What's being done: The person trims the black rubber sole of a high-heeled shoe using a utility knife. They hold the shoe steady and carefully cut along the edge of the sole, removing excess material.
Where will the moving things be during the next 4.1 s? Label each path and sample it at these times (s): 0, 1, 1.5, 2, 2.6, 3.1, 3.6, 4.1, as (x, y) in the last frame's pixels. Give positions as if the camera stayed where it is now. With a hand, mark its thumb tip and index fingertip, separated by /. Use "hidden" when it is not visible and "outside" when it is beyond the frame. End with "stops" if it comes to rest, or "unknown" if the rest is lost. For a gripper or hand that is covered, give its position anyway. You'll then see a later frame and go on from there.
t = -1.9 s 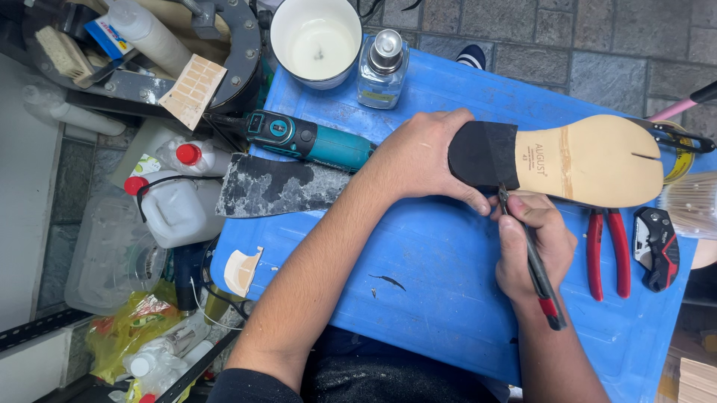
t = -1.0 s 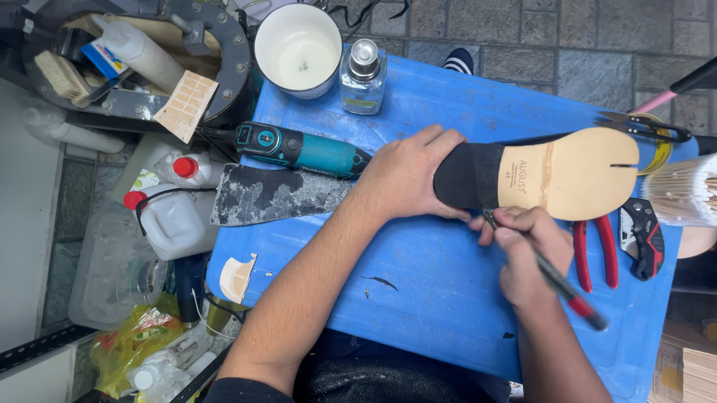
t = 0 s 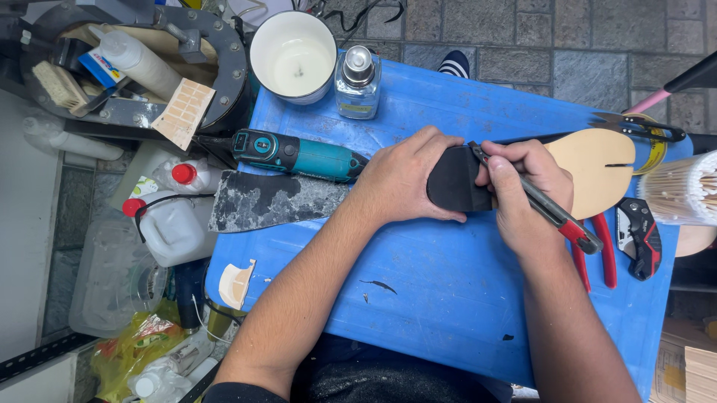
black shoe with tan sole: (549, 168) (541, 170) (542, 169) (537, 171) (533, 179) (534, 166) (529, 168) (530, 173)
gray and red utility knife: (536, 198) (530, 201) (531, 200) (517, 212) (508, 230) (521, 212) (519, 224) (520, 231)
right hand: (496, 157)/(488, 152) (491, 159)/(483, 154) (494, 158)/(484, 156) (483, 168)/(481, 169) (473, 187)/(475, 178) (549, 189)/(516, 213) (552, 199)/(513, 224) (550, 208)/(515, 235)

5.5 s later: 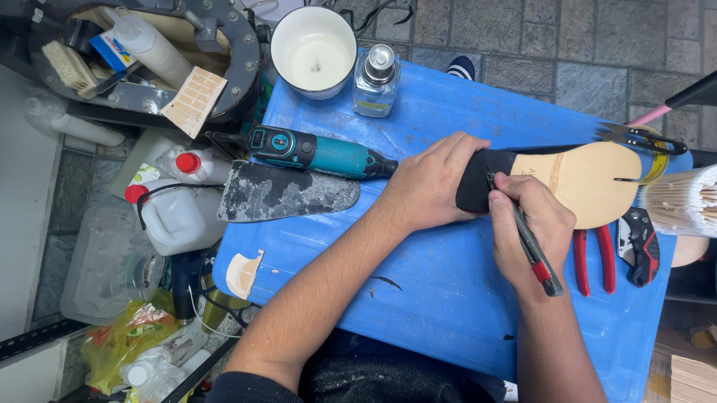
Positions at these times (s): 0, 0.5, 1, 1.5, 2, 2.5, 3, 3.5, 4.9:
black shoe with tan sole: (547, 179) (549, 181) (550, 185) (551, 186) (551, 186) (552, 187) (551, 187) (544, 173) (535, 239)
gray and red utility knife: (525, 235) (523, 241) (520, 258) (522, 271) (521, 276) (520, 280) (524, 289) (601, 305) (601, 203)
left hand: (484, 208)/(484, 144) (484, 209)/(482, 146) (485, 210)/(482, 146) (484, 213)/(483, 145) (486, 214)/(483, 146) (486, 215)/(483, 147) (485, 213)/(483, 144) (473, 203)/(484, 128) (512, 199)/(496, 139)
right hand: (497, 192)/(500, 191) (495, 200)/(501, 203) (495, 216)/(501, 218) (496, 229)/(504, 231) (496, 236)/(503, 237) (496, 238)/(503, 240) (498, 250)/(504, 254) (593, 275)/(605, 263) (560, 188)/(567, 164)

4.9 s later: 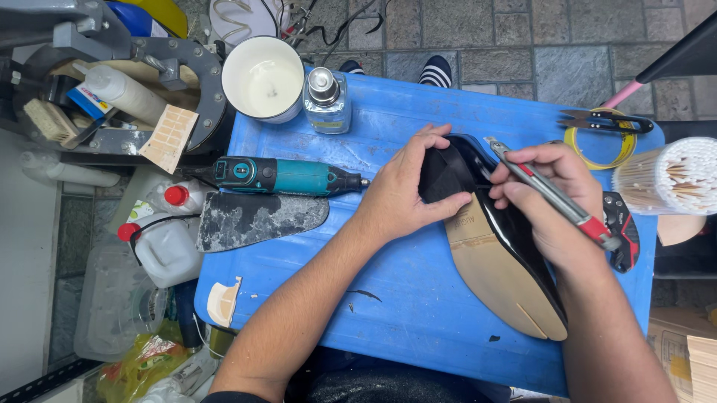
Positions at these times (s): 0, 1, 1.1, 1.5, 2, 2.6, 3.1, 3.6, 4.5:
gray and red utility knife: (552, 194) (580, 193) (572, 198) (558, 221) (524, 235) (529, 215) (528, 212) (529, 217) (533, 242)
left hand: (467, 199)/(442, 142) (456, 197)/(445, 187) (455, 199)/(446, 189) (454, 199)/(443, 191) (454, 201)/(437, 192) (467, 187)/(432, 135) (466, 196)/(453, 138) (458, 211)/(453, 137) (459, 208)/(449, 135)
right hand: (512, 184)/(515, 158) (523, 182)/(532, 174) (511, 187)/(520, 178) (504, 200)/(517, 192) (480, 212)/(495, 206) (488, 197)/(490, 184) (491, 197)/(491, 185) (491, 198)/(492, 192) (492, 223)/(507, 223)

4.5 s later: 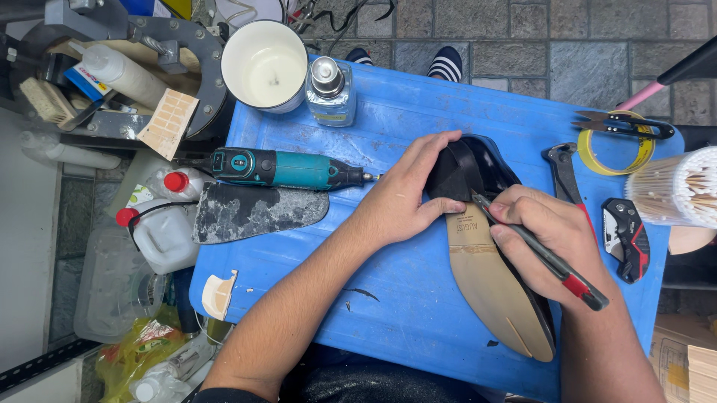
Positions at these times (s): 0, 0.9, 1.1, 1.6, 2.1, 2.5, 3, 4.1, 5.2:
black shoe with tan sole: (491, 247) (505, 250) (511, 244) (501, 240) (497, 217) (513, 209) (511, 213) (510, 212) (497, 212)
gray and red utility knife: (539, 251) (567, 227) (571, 222) (527, 238) (529, 224) (497, 242) (497, 234) (493, 233) (528, 261)
left hand: (463, 211)/(456, 134) (486, 212)/(459, 140) (485, 208)/(457, 134) (479, 202)/(450, 133) (467, 176)/(442, 121) (465, 179)/(444, 170) (463, 180)/(452, 174) (460, 182)/(452, 175) (458, 182)/(442, 175)
right hand: (496, 228)/(513, 229) (535, 228)/(537, 210) (590, 243)/(584, 214) (526, 254)/(531, 232) (521, 229)/(536, 217) (490, 249)/(504, 238) (488, 241)/(501, 217) (486, 242)/(491, 223) (524, 284)/(533, 248)

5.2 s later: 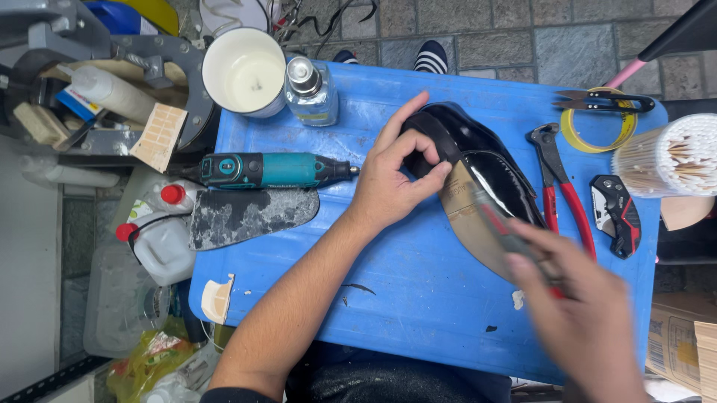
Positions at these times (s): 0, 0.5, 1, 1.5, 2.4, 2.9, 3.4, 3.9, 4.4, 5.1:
black shoe with tan sole: (484, 197) (489, 206) (486, 219) (487, 218) (483, 221) (481, 222) (487, 224) (481, 224) (483, 223) (447, 217)
gray and red utility knife: (519, 244) (610, 146) (566, 90) (576, 115) (527, 220) (508, 225) (522, 225) (511, 227) (559, 215) (555, 187)
left hand: (444, 170)/(427, 164) (469, 160)/(422, 163) (454, 166)/(437, 163) (459, 166)/(445, 161) (457, 168)/(443, 165) (457, 168)/(443, 165) (460, 168)/(446, 164) (460, 168)/(444, 163) (462, 167)/(444, 161) (451, 152)/(457, 153)
right hand: (516, 268)/(522, 231) (565, 173)/(595, 128) (530, 96)/(556, 73) (517, 127)/(542, 121) (487, 188)/(495, 179) (478, 194)/(487, 189) (489, 194)/(496, 187) (481, 199)/(491, 196) (537, 173)/(531, 171) (515, 165)/(516, 140)

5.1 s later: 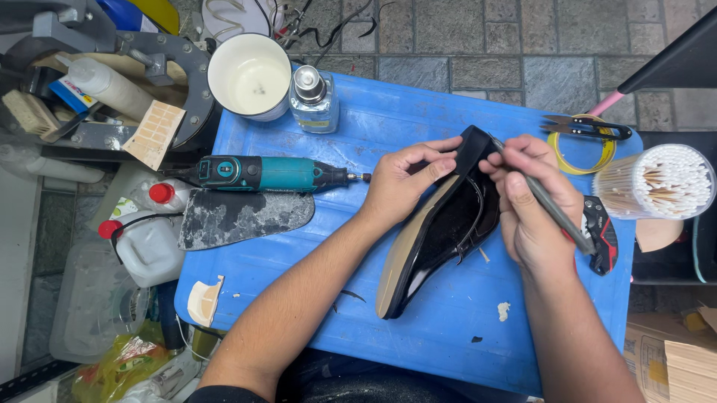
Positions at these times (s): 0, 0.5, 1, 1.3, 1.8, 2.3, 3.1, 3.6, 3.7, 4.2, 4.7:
black shoe with tan sole: (441, 224) (442, 231) (425, 236) (428, 235) stops
gray and red utility knife: (544, 199) (562, 144) (555, 161) (555, 159) (546, 164) (552, 171) (545, 172) (554, 170) (555, 170) (541, 172) (558, 171)
left hand: (449, 162)/(453, 164) (453, 175)/(442, 171) (451, 177)/(464, 141) (450, 175)/(445, 175) (458, 178)/(453, 180) stops
right hand: (509, 177)/(510, 154) (525, 140)/(556, 123) (525, 153)/(541, 142) (511, 170)/(526, 153) (490, 182)/(506, 161) (491, 179)/(514, 166) (491, 186)/(510, 165) (497, 179)/(521, 166) (499, 181)/(520, 166) (484, 184)/(507, 167) (497, 185)/(523, 163)

